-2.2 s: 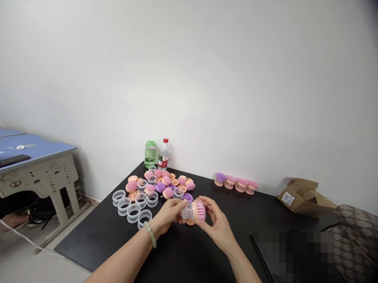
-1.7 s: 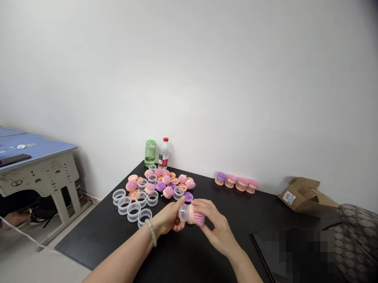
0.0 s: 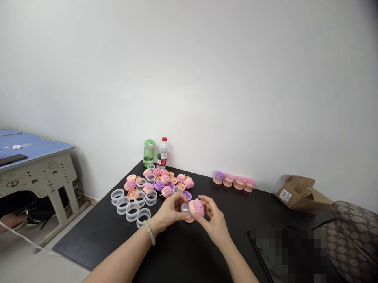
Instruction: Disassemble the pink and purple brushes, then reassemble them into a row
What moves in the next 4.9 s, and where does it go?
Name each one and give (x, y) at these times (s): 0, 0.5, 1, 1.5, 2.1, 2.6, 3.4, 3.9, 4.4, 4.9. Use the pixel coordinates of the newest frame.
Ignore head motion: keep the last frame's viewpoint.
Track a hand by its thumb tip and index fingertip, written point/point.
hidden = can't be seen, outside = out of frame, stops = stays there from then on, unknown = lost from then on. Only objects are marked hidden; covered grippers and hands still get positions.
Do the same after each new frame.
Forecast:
pink brush head with clear body: (193, 208) (188, 204) (179, 198) (184, 204) (183, 203) (184, 205) (186, 207) (186, 203) (186, 208) (193, 206)
orange brush cap: (190, 220) (190, 220) (188, 216) (194, 210) (195, 207) (194, 209) (197, 212) (197, 206) (196, 211) (204, 203)
left hand: (195, 219)/(187, 203) (191, 215)/(190, 198) (186, 202)/(179, 194) (190, 211)/(185, 200) (190, 211)/(185, 200) (187, 198)/(187, 206) (194, 221)/(187, 200) (191, 210)/(188, 201) (193, 219)/(189, 200) (194, 215)/(187, 197)
right hand: (195, 212)/(198, 198) (194, 209)/(198, 197) (188, 222)/(185, 212) (193, 217)/(192, 196) (191, 212)/(196, 202) (192, 214)/(194, 203) (196, 205)/(195, 211) (194, 209)/(196, 203) (195, 206)/(192, 201) (196, 211)/(193, 202)

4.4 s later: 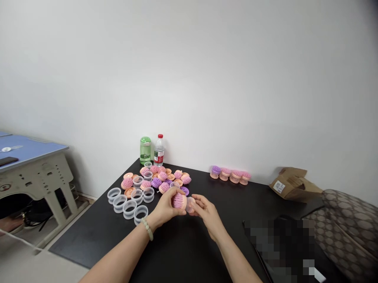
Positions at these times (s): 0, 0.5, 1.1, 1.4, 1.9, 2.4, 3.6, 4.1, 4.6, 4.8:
pink brush head with clear body: (182, 203) (189, 201) (208, 183) (205, 173) (207, 169) stops
orange brush cap: (193, 206) (200, 197) (207, 190) (203, 177) (205, 173) stops
clear plastic brush body: (174, 186) (174, 186) (174, 186) (174, 186) (174, 186) (173, 188) (196, 207) outside outside (208, 263)
clear plastic brush body: (148, 195) (148, 195) (148, 195) (148, 195) (148, 195) (148, 195) (163, 195) (190, 279) outside (168, 257)
left hand: (189, 214)/(185, 196) (190, 210)/(184, 193) (183, 214)/(190, 199) (179, 218)/(192, 201) (183, 221)/(190, 210) (189, 229)/(187, 223) (164, 197)/(163, 196) outside/(189, 253) outside/(182, 265) (172, 270)/(173, 236)
right hand: (191, 201)/(189, 197) (193, 206)/(190, 197) (206, 188)/(209, 189) (204, 176)/(208, 175) (204, 175)/(207, 174) (175, 194)/(171, 181) (195, 206)/(199, 196) outside/(234, 267) outside/(223, 268) (208, 270)/(210, 248)

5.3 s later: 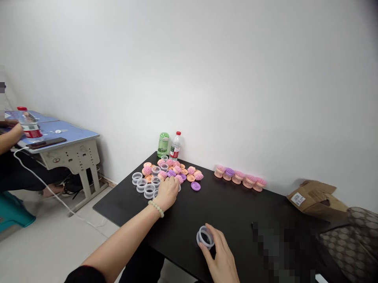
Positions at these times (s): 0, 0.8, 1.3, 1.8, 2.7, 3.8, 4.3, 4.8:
clear plastic brush body: (206, 237) (206, 237) (208, 237) (210, 236) (201, 194) (197, 195) stops
clear plastic brush body: (177, 187) (168, 183) stops
pink brush head: (179, 179) (198, 209) (220, 243) (232, 241) (211, 197) (206, 198) (205, 200) (204, 202)
left hand: (172, 189)/(177, 186) (184, 183)/(188, 182) (226, 264)/(226, 227) (215, 255)/(213, 231) (210, 210)/(207, 193) (202, 200)/(201, 191) (201, 201)/(200, 190) (202, 196)/(200, 195)
right hand: (204, 239)/(204, 225) (207, 242)/(207, 224) (216, 245)/(222, 228) (225, 240)/(232, 229) (209, 200)/(211, 190) (202, 203)/(205, 192) (200, 204)/(203, 193) (202, 206)/(202, 196)

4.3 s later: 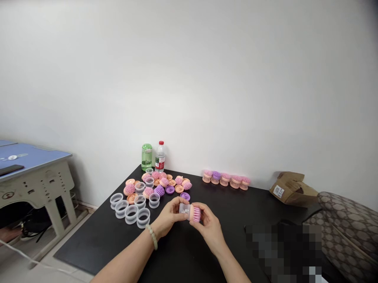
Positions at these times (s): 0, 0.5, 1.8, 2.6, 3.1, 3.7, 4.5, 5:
left hand: (191, 217)/(188, 204) (190, 211)/(190, 209) (189, 205)/(186, 212) (195, 222)/(188, 213) (194, 224)/(188, 209) (192, 229)/(185, 212) (189, 225)/(185, 209) (188, 224)/(185, 209)

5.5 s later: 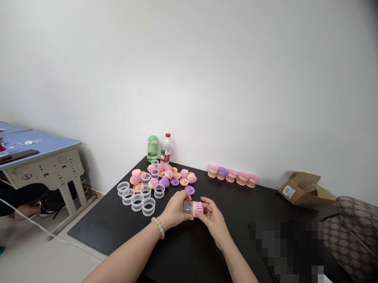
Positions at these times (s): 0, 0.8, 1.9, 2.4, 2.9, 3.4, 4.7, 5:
clear plastic brush body: (188, 207) (178, 191) (180, 189) (189, 195) (186, 194) (188, 197) stops
pink brush head: (198, 208) (175, 184) (171, 187) (179, 193) (178, 192) (180, 194) (179, 192) (181, 194)
purple brush cap: (190, 189) (190, 189) (191, 198) (195, 197) (192, 197) (194, 200) stops
left hand: (192, 218)/(190, 202) (183, 193)/(177, 180) (185, 192)/(176, 186) (191, 200)/(183, 192) (191, 198)/(185, 192) (193, 205)/(185, 193) (192, 200)/(182, 192) (192, 203)/(184, 193)
right hand: (196, 209)/(200, 199) (198, 195)/(200, 194) (189, 200)/(191, 189) (191, 201)/(195, 188) (189, 202)/(192, 191) (192, 197)/(193, 203) (196, 196)/(197, 187) (188, 207)/(188, 194)

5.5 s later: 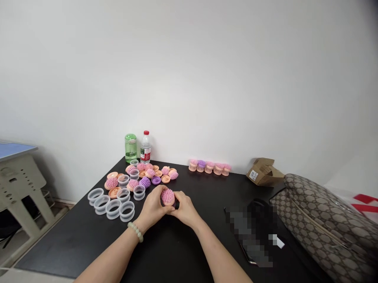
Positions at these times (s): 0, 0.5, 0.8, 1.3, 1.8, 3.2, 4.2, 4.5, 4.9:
clear plastic brush body: (182, 194) (192, 192) (199, 191) (196, 186) (184, 170) (181, 166) stops
clear plastic brush body: (139, 192) (139, 192) (139, 192) (139, 192) (139, 192) (146, 200) (176, 217) (177, 211) (172, 200)
pink brush head: (168, 197) (190, 186) (200, 186) (198, 182) (186, 166) (181, 162) stops
purple brush cap: (184, 197) (193, 196) (198, 194) (193, 189) (183, 172) (180, 169) stops
purple brush head: (145, 182) (145, 182) (145, 182) (145, 182) (145, 182) (145, 182) (148, 201) (162, 184) (183, 191)
left hand: (172, 207)/(168, 191) (170, 208)/(171, 191) (170, 211)/(171, 200) (170, 212)/(171, 203) (172, 217)/(175, 206) (178, 227)/(181, 218) (182, 227)/(181, 208) (177, 227)/(178, 204) (171, 213)/(172, 196)
right hand: (167, 209)/(168, 201) (189, 196)/(191, 190) (196, 192)/(201, 191) (194, 185)/(199, 185) (184, 170)/(188, 168) (151, 201)/(141, 196) (146, 212)/(139, 200) (158, 191)/(156, 178) (185, 192)/(182, 184)

